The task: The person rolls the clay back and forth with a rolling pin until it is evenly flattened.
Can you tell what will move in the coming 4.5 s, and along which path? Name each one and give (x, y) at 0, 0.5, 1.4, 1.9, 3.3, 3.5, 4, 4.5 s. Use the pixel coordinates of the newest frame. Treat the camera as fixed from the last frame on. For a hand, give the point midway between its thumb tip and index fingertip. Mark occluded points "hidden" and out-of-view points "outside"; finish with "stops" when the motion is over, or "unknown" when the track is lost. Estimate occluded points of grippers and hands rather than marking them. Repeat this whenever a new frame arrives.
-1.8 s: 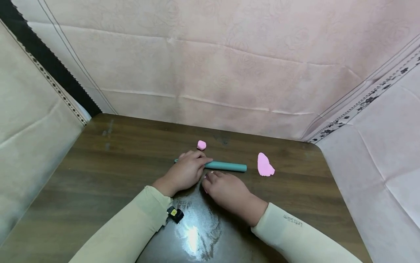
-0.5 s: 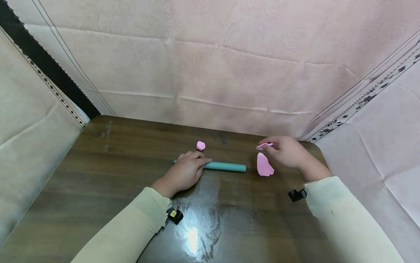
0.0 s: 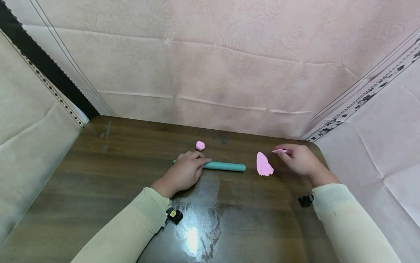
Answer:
flat pink clay piece: (280, 151) (281, 157) (277, 166) (281, 167) stops
pink clay piece: (200, 145) (200, 145) (200, 145) (200, 145) (199, 147) (201, 144) (215, 161) (209, 180)
right hand: (274, 151) (275, 156) (274, 171) (268, 163) (196, 148) (197, 146) (212, 164) (208, 183)

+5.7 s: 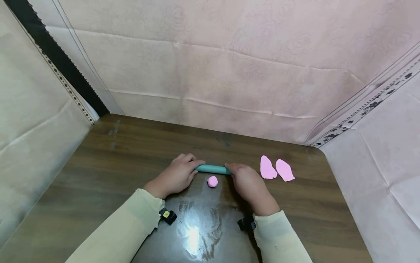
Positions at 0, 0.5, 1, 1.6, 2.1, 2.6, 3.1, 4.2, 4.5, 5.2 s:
teal rolling pin: (213, 169) (212, 176) (210, 177) (210, 181) (209, 186) (208, 192) (207, 198) (206, 199) (207, 198) (208, 188)
left hand: (200, 167) (199, 172) (199, 174) (199, 181) (197, 190) (193, 201) (191, 212) (193, 216) (196, 216) (202, 195)
right hand: (227, 169) (228, 178) (222, 179) (219, 185) (218, 196) (218, 209) (219, 219) (217, 219) (216, 218) (214, 201)

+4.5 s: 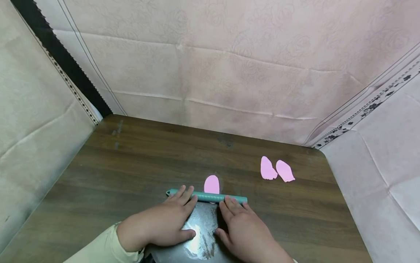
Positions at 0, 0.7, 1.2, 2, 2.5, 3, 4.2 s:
teal rolling pin: (207, 197) (208, 188) (208, 197) (207, 203) (207, 202) (209, 193) (207, 172)
left hand: (197, 215) (202, 194) (197, 213) (197, 224) (198, 221) (201, 203) unknown
right hand: (216, 217) (214, 201) (215, 217) (214, 219) (215, 218) (213, 208) (213, 156)

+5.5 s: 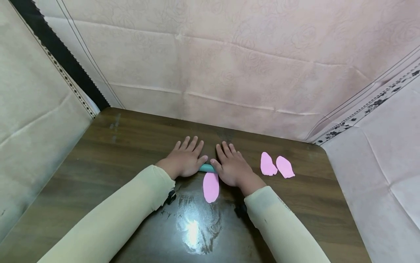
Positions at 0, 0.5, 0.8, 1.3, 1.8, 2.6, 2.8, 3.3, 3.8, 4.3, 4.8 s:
teal rolling pin: (207, 168) (208, 175) (207, 181) (207, 191) (206, 197) (206, 183) (206, 178) (205, 171) (205, 170) (210, 174) (206, 183)
left hand: (204, 149) (204, 163) (204, 176) (201, 197) (200, 213) (203, 179) (204, 170) (205, 153) unknown

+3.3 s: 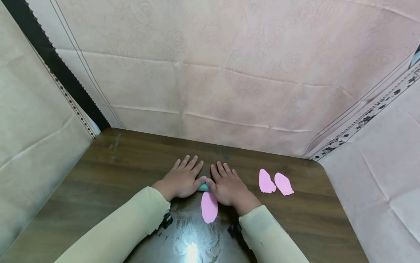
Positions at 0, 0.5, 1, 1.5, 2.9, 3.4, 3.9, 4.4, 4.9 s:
teal rolling pin: (204, 188) (204, 186) (209, 191) (205, 200) (205, 218) (206, 210) (205, 201) (205, 194) (205, 188)
right hand: (207, 172) (208, 170) (207, 182) (206, 200) (205, 243) (204, 219) (207, 199) (208, 183) (209, 171)

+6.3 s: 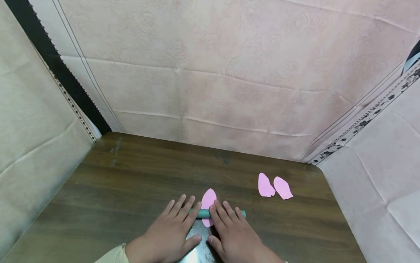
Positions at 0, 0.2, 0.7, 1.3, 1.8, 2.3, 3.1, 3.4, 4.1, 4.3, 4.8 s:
teal rolling pin: (204, 214) (204, 217) (205, 214) (205, 200) (206, 190) (205, 184) stops
left hand: (201, 220) (200, 229) (204, 229) (204, 195) (204, 175) (203, 167) (199, 182) (200, 179) stops
right hand: (208, 222) (207, 228) (207, 220) (206, 192) unknown

